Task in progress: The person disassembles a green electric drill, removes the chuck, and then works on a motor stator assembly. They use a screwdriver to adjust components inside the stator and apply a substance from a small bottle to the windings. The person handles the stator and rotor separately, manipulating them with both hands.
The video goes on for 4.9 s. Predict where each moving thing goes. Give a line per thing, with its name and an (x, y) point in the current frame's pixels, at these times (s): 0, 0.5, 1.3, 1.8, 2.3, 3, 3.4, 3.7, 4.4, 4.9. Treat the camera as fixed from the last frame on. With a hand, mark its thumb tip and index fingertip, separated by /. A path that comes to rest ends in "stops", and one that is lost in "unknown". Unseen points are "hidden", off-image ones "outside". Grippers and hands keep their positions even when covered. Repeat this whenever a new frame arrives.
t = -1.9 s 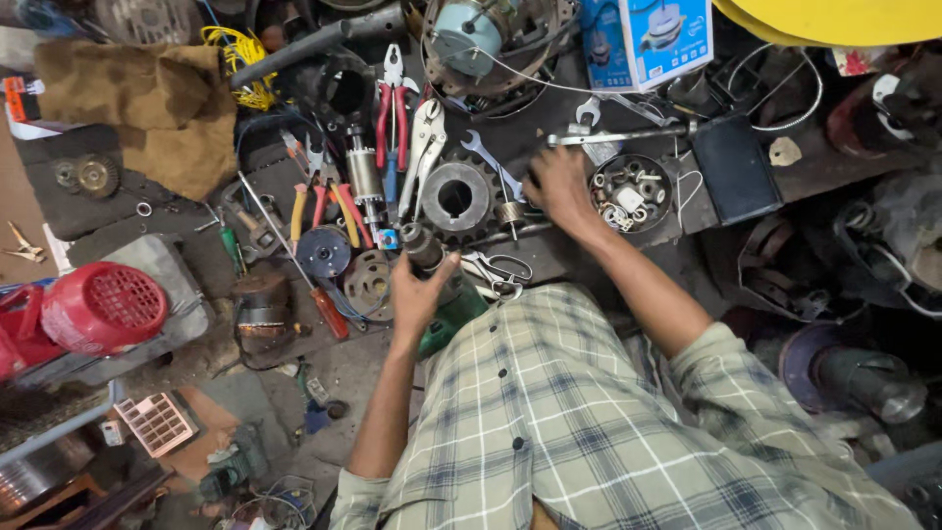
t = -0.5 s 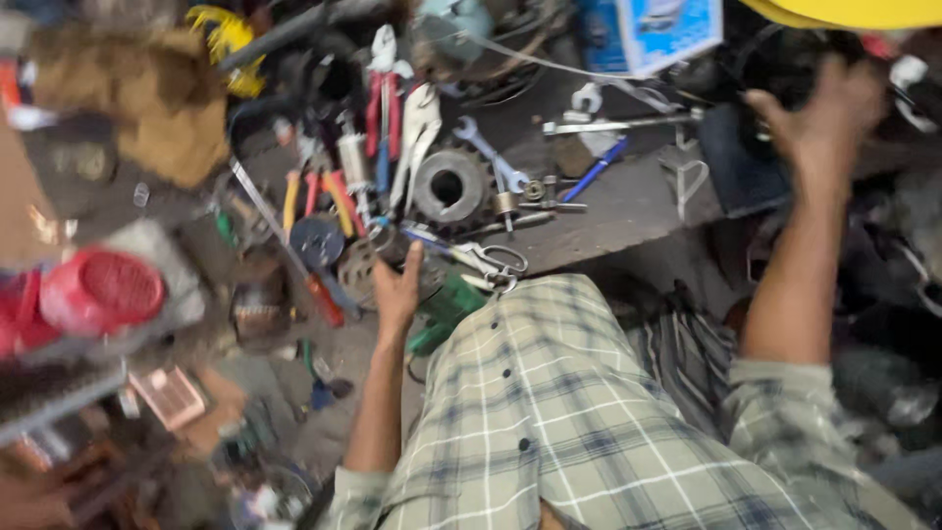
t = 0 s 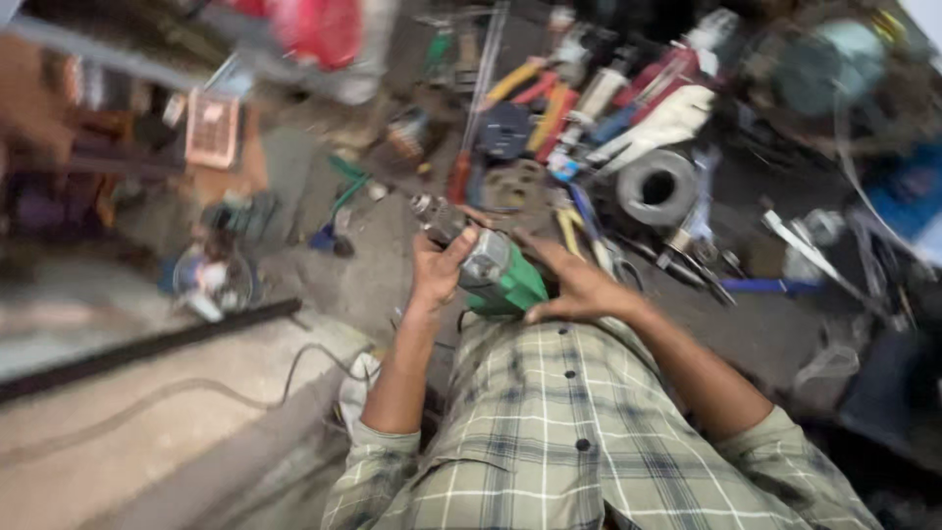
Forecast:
green electric drill with cord: (486, 265) (318, 253) (283, 231) (216, 263) (4, 253) (131, 232) (203, 274) (110, 263) (166, 285) (192, 283)
left hand: (477, 231)/(478, 225) (50, 353)/(19, 373) (194, 267)/(174, 272) (190, 279)/(196, 234) (13, 263)/outside (114, 242)/(91, 228) (150, 274)/(148, 242) (116, 270)/(79, 257) (164, 287)/(140, 276) (137, 320)/(138, 306)
right hand: (527, 313)/(523, 233) (337, 293)/(319, 236) (297, 275)/(293, 220) (264, 293)/(251, 237) (315, 281)/(328, 290) (304, 300)/(307, 281) (261, 212)/(258, 202) (299, 314)/(302, 306) (293, 304)/(299, 293) (303, 314)/(302, 296)

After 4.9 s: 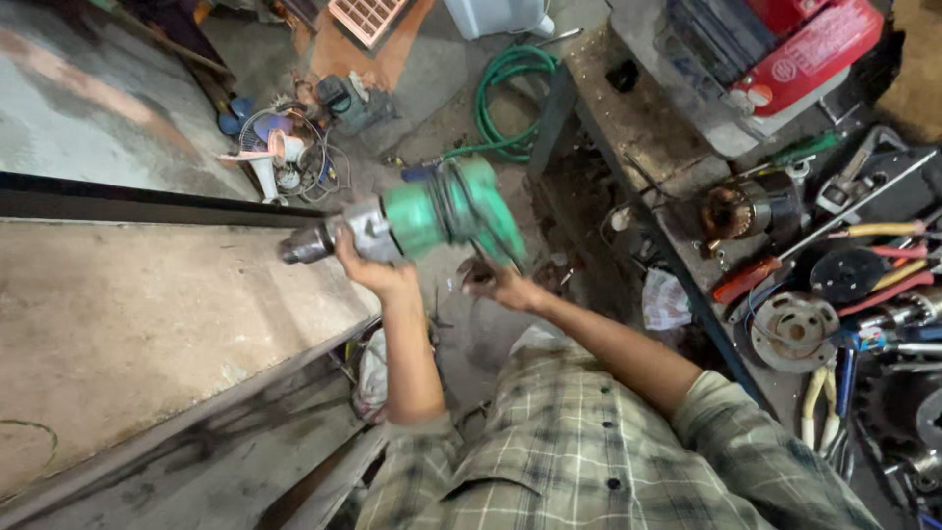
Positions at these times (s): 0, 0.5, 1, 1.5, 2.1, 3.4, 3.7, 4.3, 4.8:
green electric drill with cord: (412, 218) (452, 275) (565, 311) hidden hidden hidden hidden hidden hidden
black motor end cover: (846, 277) (846, 277) (846, 277) (846, 277) (846, 277) (883, 262) (920, 290) (928, 328) outside
small rotor with steel shaft: hidden (916, 470) (916, 470) (916, 470) (916, 470) (894, 449) outside outside outside
left hand: (344, 229)/(340, 208) (423, 246)/(432, 230) (531, 266)/(545, 271) (649, 333)/(645, 332) (602, 330)/(601, 323) (866, 260)/(884, 215) (890, 231)/outside (903, 273)/(941, 294) outside
right hand: (463, 292)/(461, 267) (529, 271)/(526, 252) (597, 324)/(576, 332) (735, 389)/(712, 376) (757, 363)/(741, 356) (863, 431)/(910, 449) outside outside (924, 423)/outside

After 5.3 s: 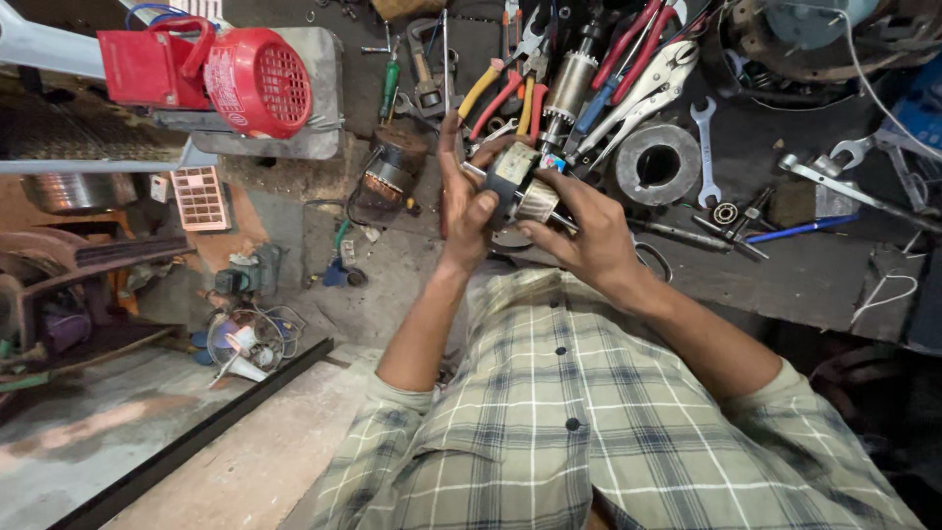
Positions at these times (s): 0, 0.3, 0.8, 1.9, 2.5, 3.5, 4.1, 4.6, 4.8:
black motor end cover: (508, 180) (533, 192) (533, 191) (589, 179) (542, 190) (516, 174) (560, 184) (522, 202) (500, 200)
small rotor with steel shaft: (537, 200) (545, 203) (548, 203) (564, 154) (513, 176) (547, 190) (525, 164) (551, 212) (548, 206)
left hand: (495, 201)/(467, 114) (520, 206)/(491, 120) (511, 206)/(511, 130) (450, 164)/(432, 131) (549, 241)/(526, 131) (517, 218)/(500, 122) (467, 195)/(482, 164) (523, 248)/(508, 158) (508, 244)/(490, 156)
right hand: (526, 228)/(544, 174) (533, 215)/(543, 191) (536, 217)/(539, 195) (597, 188)/(586, 179) (554, 213)/(550, 186) (553, 203)/(536, 186) (574, 200)/(565, 191) (540, 240)/(552, 186) (539, 222)/(541, 188)

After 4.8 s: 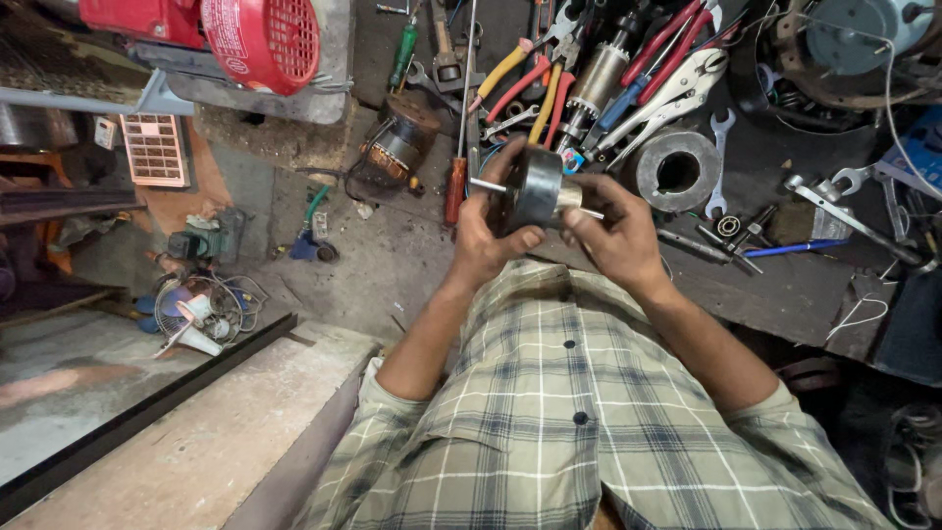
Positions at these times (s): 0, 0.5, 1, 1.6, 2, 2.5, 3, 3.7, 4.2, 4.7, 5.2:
black motor end cover: (531, 191) (521, 190) (420, 155) (521, 184) (512, 147) stops
small rotor with steel shaft: (567, 202) (552, 204) (687, 212) (615, 244) (560, 219) (575, 230) (570, 218) (547, 230) (547, 212) stops
rusty stator with copper windings: (397, 141) (397, 141) (397, 141) (397, 141) (397, 141) (397, 141) (382, 129) (389, 185) (378, 135) stops
left hand: (539, 239)/(519, 143) (529, 237)/(506, 141) (441, 177)/(415, 118) (511, 154)/(497, 164) (515, 223)/(512, 208) (436, 185)/(382, 145) (409, 152)/(355, 108) (375, 218)/(350, 160) (397, 157)/(345, 123) (382, 157)/(340, 127) (376, 182)/(361, 170)
right hand: (558, 217)/(561, 182) (547, 227)/(556, 180) (688, 220)/(693, 188) (627, 247)/(618, 230) (566, 229)/(558, 209) (566, 254)/(570, 218) (562, 231)/(565, 181) (544, 205)/(544, 164) (536, 251)/(535, 210) (427, 204)/(421, 184) (443, 188)/(442, 175)

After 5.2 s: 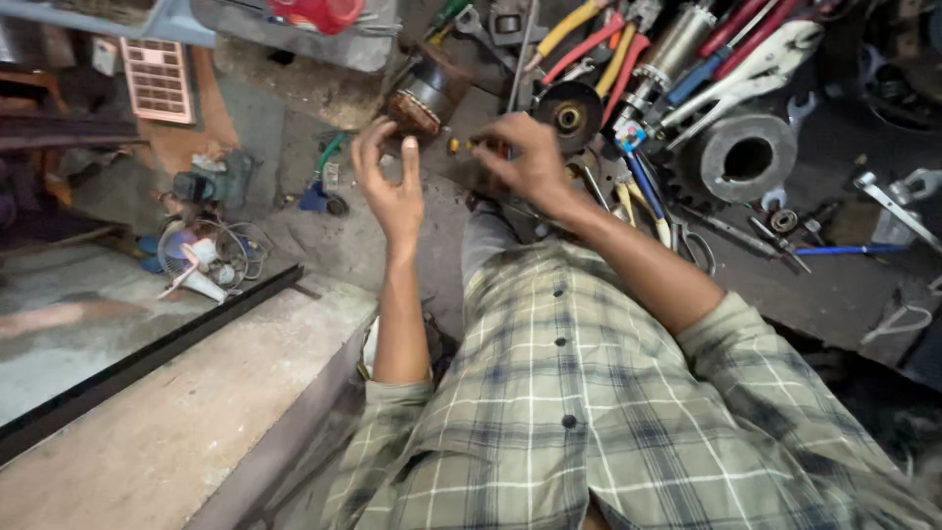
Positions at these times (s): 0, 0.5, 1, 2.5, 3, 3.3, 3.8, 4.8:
small rotor with steel shaft: (596, 194) (614, 203) (634, 214) (636, 228) (628, 230) (633, 240) (621, 220) (514, 233)
small yellow shaft spacer: hidden (692, 196) (694, 233) (680, 229) (669, 234) (660, 244) (652, 222) (528, 225)
left hand: (419, 142)/(402, 128) (594, 231)/(627, 205) (644, 247)/(667, 193) (660, 262)/(666, 200) (645, 268)/(657, 205) (654, 277)/(671, 214) (644, 256)/(648, 194) (542, 251)/(516, 204)
right hand: (486, 154)/(486, 139) (699, 207)/(703, 196) (704, 247)/(714, 236) (688, 240)/(698, 228) (692, 245)/(691, 225) (682, 261)/(681, 237) (679, 248)/(690, 204) (541, 227)/(532, 199)

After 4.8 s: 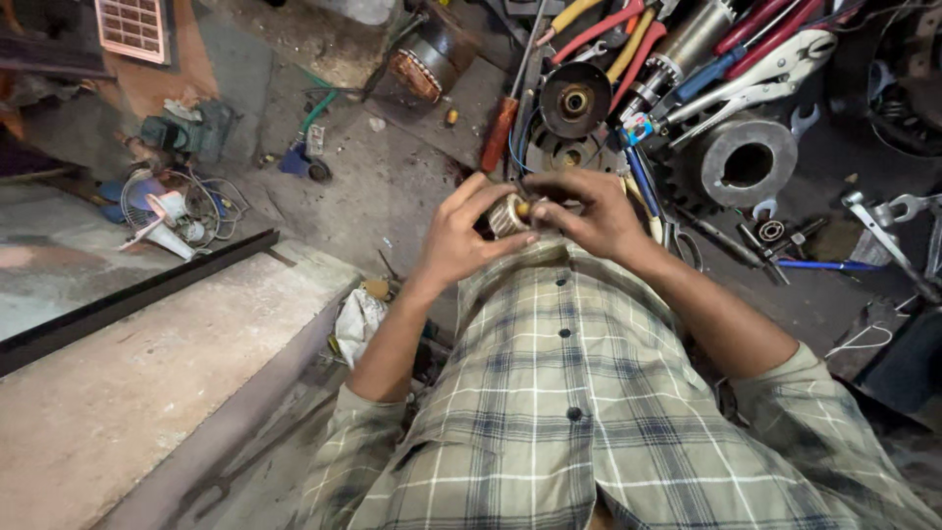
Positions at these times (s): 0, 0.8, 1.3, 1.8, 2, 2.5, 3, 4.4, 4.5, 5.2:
small rotor with steel shaft: (506, 216) (577, 164) (569, 167) (627, 139) (635, 138) (632, 140) (627, 145) (606, 158) (602, 157) (612, 166)
small yellow shaft spacer: (523, 209) (600, 156) (589, 158) (655, 134) (662, 135) (659, 146) (651, 153) hidden hidden hidden
small yellow shaft spacer: (452, 116) (452, 116) (452, 116) (502, 137) (527, 148) (526, 126) (528, 127) (591, 143) (590, 149) (598, 157)
left hand: (534, 237)/(512, 186) (534, 206)/(534, 179) (461, 126)/(445, 106) (524, 171)/(519, 147) (525, 161)/(518, 131) (509, 132)/(518, 120) (514, 131)/(520, 120) (569, 130)/(583, 113) (576, 147)/(588, 128) (441, 134)/(433, 113)
right hand: (535, 213)/(529, 182) (590, 168)/(594, 138) (577, 173)/(583, 142) (634, 154)/(651, 119) (642, 151)/(657, 118) (628, 162)/(664, 129) (612, 174)/(659, 128) (596, 182)/(614, 133) (595, 182)/(614, 131) (611, 182)/(620, 144)

